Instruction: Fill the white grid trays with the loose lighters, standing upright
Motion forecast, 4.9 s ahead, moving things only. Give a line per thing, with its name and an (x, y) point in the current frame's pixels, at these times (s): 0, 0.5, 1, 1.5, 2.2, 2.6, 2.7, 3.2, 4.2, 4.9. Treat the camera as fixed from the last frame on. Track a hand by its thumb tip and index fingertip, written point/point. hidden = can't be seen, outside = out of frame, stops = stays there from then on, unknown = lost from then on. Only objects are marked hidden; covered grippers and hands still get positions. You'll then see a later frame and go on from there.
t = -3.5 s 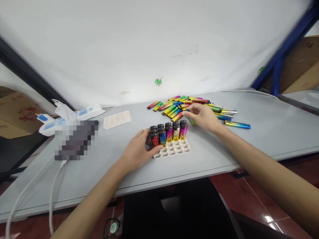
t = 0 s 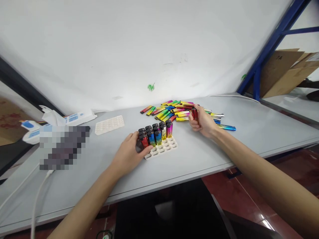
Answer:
red-gold gradient lighter: (195, 116) (198, 115) (194, 116) (180, 130) (165, 135) stops
red-gold gradient lighter: (171, 119) (171, 119) (171, 119) (171, 119) (171, 119) (171, 119) (171, 119) (173, 121) (187, 116) (192, 116)
right hand: (193, 104)/(193, 118) (195, 103)/(197, 117) (192, 105)/(190, 119) (184, 123)/(182, 124) (167, 137)/(169, 131) (178, 119)/(176, 118) (177, 120)/(177, 116) (174, 124)/(169, 121) (184, 107)/(183, 111) (190, 103)/(190, 118)

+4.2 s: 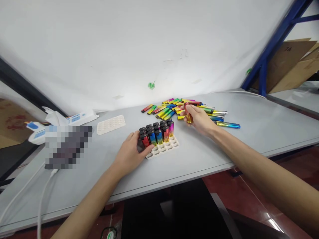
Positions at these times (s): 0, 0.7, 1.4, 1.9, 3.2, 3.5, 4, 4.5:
red-gold gradient lighter: (188, 114) (193, 113) (193, 114) (184, 117) (176, 130) (173, 132) stops
silver-gold gradient lighter: (184, 117) (184, 117) (184, 117) hidden hidden hidden (186, 117) (194, 111)
right hand: (185, 104)/(184, 109) (192, 100)/(192, 116) (191, 104)/(193, 117) (182, 109)/(182, 119) (175, 129)/(179, 126) (172, 133)/(179, 131) (190, 118)/(191, 116) (191, 104)/(193, 108)

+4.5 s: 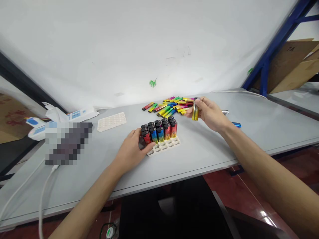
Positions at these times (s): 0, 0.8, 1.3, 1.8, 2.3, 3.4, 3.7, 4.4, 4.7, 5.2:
silver-gold gradient lighter: (195, 110) (195, 112) (196, 112) (192, 113) (166, 138) (148, 141) stops
blue-yellow gradient lighter: (234, 124) (234, 124) (234, 124) (234, 124) (234, 124) (234, 124) (226, 124) (215, 124) (194, 108) (192, 114)
left hand: (153, 142)/(146, 135) (153, 142)/(146, 135) (153, 142)/(146, 135) (154, 143)/(146, 135) (160, 151)/(147, 125) (155, 144)/(148, 130) stops
right hand: (193, 103)/(194, 106) (192, 101)/(197, 116) (193, 101)/(198, 116) (191, 102)/(190, 118) (166, 137)/(168, 136) (189, 119)/(192, 115) (215, 120)/(226, 112) (217, 126)/(218, 124) (192, 106)/(194, 107) (190, 105)/(188, 113)

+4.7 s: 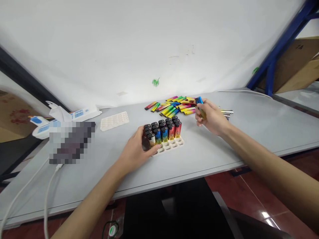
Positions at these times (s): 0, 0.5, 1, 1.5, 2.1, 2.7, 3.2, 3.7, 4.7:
blue-yellow gradient lighter: (201, 108) (198, 114) (200, 113) (202, 113) (201, 114) (174, 133) (158, 141) (159, 139) (159, 138)
blue-yellow gradient lighter: (224, 119) (224, 119) (224, 119) (224, 119) (224, 119) (224, 119) (224, 119) (224, 119) (208, 116)
right hand: (197, 106)/(199, 107) (195, 105)/(193, 113) (198, 102)/(197, 116) (201, 103)/(202, 118) (202, 102)/(198, 117) (172, 135)/(174, 130) (159, 144)/(160, 139) (162, 140)/(161, 135) (214, 117)/(218, 116)

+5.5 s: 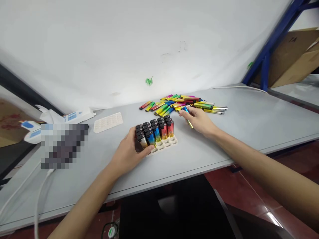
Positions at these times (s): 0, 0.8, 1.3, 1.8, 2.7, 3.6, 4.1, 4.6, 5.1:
blue-yellow gradient lighter: (188, 118) (192, 109) (196, 110) (196, 111) (192, 113) (158, 139) stops
right hand: (180, 111)/(184, 118) (188, 100)/(188, 107) (198, 95)/(196, 113) (194, 100)/(198, 114) (192, 99)/(188, 115) (157, 140)/(159, 138) (158, 140)/(169, 134) (183, 110)/(185, 109) (180, 116)/(191, 111)

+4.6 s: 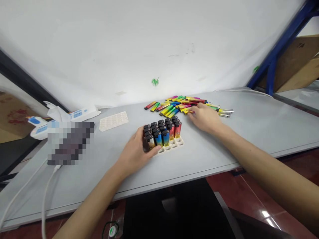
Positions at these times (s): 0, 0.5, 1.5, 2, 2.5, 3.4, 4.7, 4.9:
pink-gold gradient lighter: (189, 112) (193, 114) (196, 106) (200, 111) (200, 110) (190, 120) (172, 135) (172, 135)
right hand: (189, 111)/(191, 110) (185, 117)/(197, 112) (193, 103)/(191, 105) (201, 99)/(199, 115) (200, 97)/(202, 114) (191, 112)/(193, 119) (186, 121)/(182, 120) (204, 102)/(206, 101)

